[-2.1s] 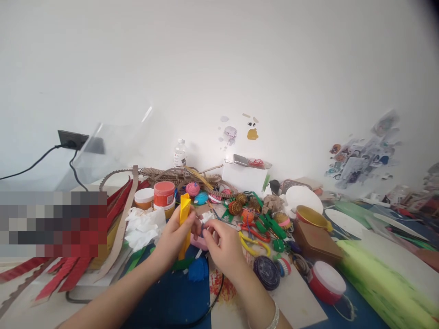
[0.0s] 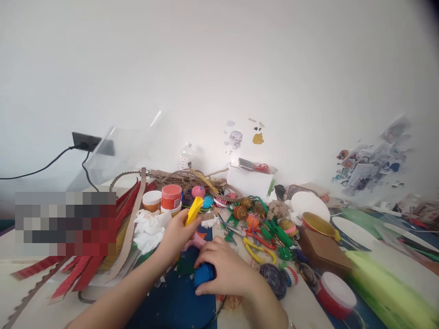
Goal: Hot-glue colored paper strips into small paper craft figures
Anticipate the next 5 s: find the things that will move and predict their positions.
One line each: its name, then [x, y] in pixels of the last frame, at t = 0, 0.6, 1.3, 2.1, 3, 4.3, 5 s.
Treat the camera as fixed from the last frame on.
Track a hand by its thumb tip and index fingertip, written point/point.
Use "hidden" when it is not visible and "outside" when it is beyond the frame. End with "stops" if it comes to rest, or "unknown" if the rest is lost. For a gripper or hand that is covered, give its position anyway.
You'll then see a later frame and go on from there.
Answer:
blue coiled paper ball: [204, 275] [218, 232] [216, 226] stops
left hand: [203, 217]/[195, 222] [201, 216]/[196, 200] [213, 233]/[215, 217] [213, 233]/[213, 223] [210, 229]/[212, 230] [210, 227]/[210, 233] [209, 229]/[209, 234]
right hand: [196, 301]/[195, 275] [223, 226]/[222, 224] [221, 228]/[218, 218] [220, 234]/[216, 215] [221, 232]/[217, 215] [220, 231]/[215, 215] [219, 232]/[213, 216]

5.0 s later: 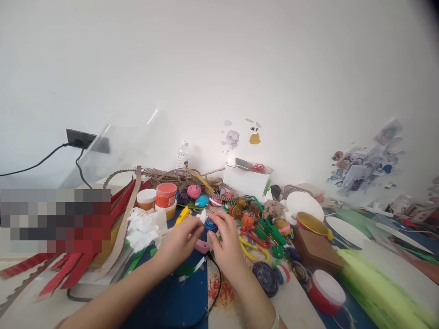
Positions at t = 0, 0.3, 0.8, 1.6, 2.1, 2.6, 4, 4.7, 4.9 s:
left hand: [202, 227]/[202, 233] [203, 226]/[200, 235] [201, 229]/[202, 235] [202, 227]/[199, 236] [202, 228]/[203, 234] [202, 229]/[199, 238] [199, 230]/[200, 236] [200, 229]/[197, 242] [198, 230]/[195, 241]

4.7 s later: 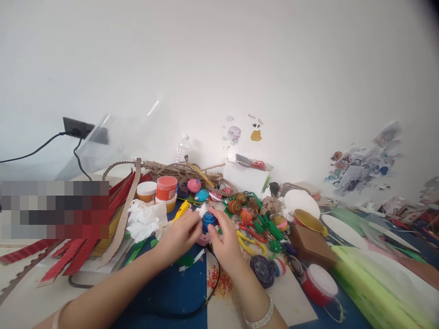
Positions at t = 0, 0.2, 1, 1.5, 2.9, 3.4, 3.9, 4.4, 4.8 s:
blue coiled paper ball: [209, 219] [209, 220] [212, 218] [209, 222] [209, 222] [209, 219] [209, 217] [228, 218] [226, 216]
left hand: [201, 222]/[197, 234] [199, 223]/[195, 234] [201, 222]/[203, 225] [200, 224]/[197, 231] [198, 223]/[195, 234] [202, 215]/[201, 220] [203, 217]/[205, 208] [205, 216]/[205, 212] [206, 216]/[204, 215]
right hand: [211, 225]/[208, 210] [211, 226]/[207, 210] [213, 222]/[211, 209] [210, 225]/[207, 213] [210, 226]/[208, 210] [213, 223]/[212, 206] [211, 223]/[212, 208] [226, 227]/[231, 207] [227, 223]/[226, 213]

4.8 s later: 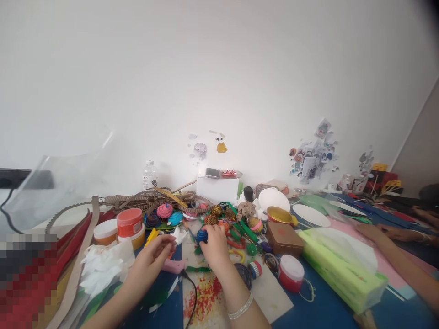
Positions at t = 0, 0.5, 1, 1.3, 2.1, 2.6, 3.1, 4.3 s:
blue coiled paper ball: [202, 236] [190, 234] [182, 243] [177, 245] [180, 247] stops
left hand: [174, 243]/[175, 242] [176, 245]/[176, 237] [177, 252]/[182, 237] [176, 252]/[179, 235] [167, 248]/[173, 248] [165, 247]/[172, 247] [169, 254]/[174, 250] [171, 253]/[168, 261]
right hand: [203, 242]/[201, 232] [195, 231]/[195, 227] [178, 247]/[179, 236] [181, 244]/[179, 235] [179, 249]/[177, 238] stops

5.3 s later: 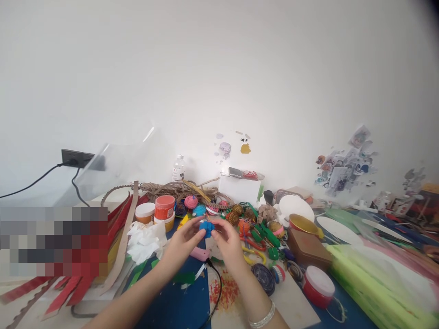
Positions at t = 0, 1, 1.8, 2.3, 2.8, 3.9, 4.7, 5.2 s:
blue coiled paper ball: [206, 228] [204, 234] [204, 235] [205, 234] [203, 235] [207, 233] [207, 238] [208, 239]
left hand: [206, 229]/[206, 218] [202, 241]/[209, 226] [202, 241]/[208, 227] [203, 241]/[211, 224] [199, 239]/[207, 227] [205, 237]/[206, 227] [209, 241]/[198, 245] [210, 245]/[209, 238]
right hand: [213, 230]/[212, 223] [215, 231]/[211, 235] [215, 229]/[213, 237] [214, 230]/[212, 228] [206, 239]/[205, 226] [211, 232]/[206, 227] [215, 228]/[205, 233] [211, 232]/[206, 234]

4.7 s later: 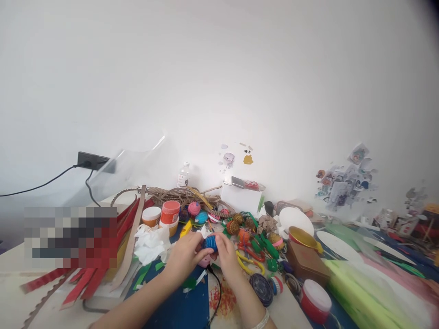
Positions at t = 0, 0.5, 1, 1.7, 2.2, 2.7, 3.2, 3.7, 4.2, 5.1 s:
blue coiled paper ball: [210, 243] [212, 244] [209, 244] [206, 244] [199, 230] [180, 221] [173, 220] hidden hidden hidden
pink hot glue gun: [204, 261] [204, 261] [204, 261] [204, 261] [204, 261] [189, 252] [202, 236] [233, 225] stops
left hand: [212, 247]/[202, 250] [213, 250]/[212, 244] [211, 249]/[212, 233] [211, 251]/[212, 237] [202, 229]/[203, 227] [186, 216]/[187, 225] [175, 215]/[178, 219] [199, 244]/[205, 236] [190, 248]/[202, 239] [197, 253]/[196, 260]
right hand: [218, 234]/[209, 239] [215, 238]/[210, 240] [215, 236]/[211, 239] [209, 242]/[207, 235] [213, 235]/[205, 246] [197, 264]/[193, 246] [210, 248]/[207, 233] [230, 227]/[228, 231] stops

